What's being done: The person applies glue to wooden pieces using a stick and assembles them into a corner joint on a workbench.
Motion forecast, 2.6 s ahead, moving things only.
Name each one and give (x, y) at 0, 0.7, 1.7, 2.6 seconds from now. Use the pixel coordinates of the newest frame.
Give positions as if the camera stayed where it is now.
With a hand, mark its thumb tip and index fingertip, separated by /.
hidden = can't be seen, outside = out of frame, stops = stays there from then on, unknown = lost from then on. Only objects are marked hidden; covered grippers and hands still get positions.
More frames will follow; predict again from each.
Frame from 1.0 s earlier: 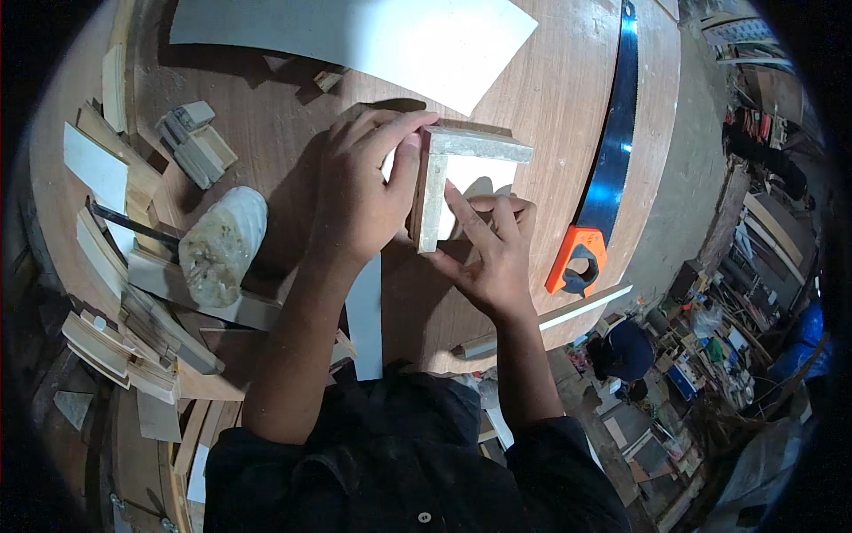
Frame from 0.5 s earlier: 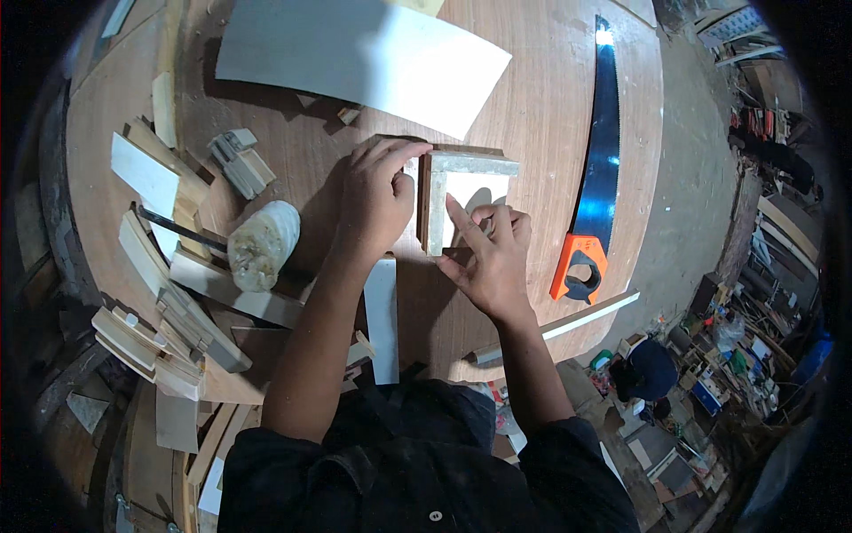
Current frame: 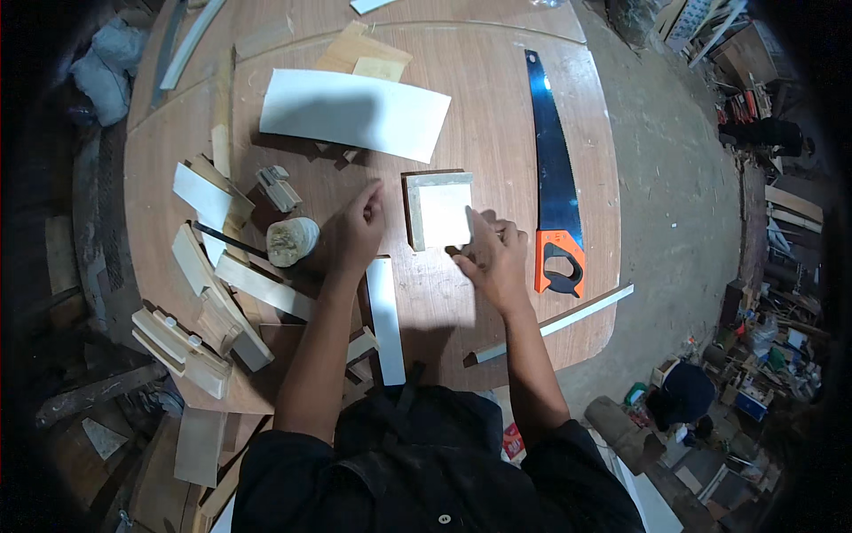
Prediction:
wooden corner joint assembly: (441, 211) (428, 204) stops
left hand: (380, 206)/(381, 187) (414, 242)/(384, 221) (409, 244)/(391, 220) (391, 258)/(379, 229)
right hand: (460, 261)/(474, 210) (449, 246)/(462, 213) stops

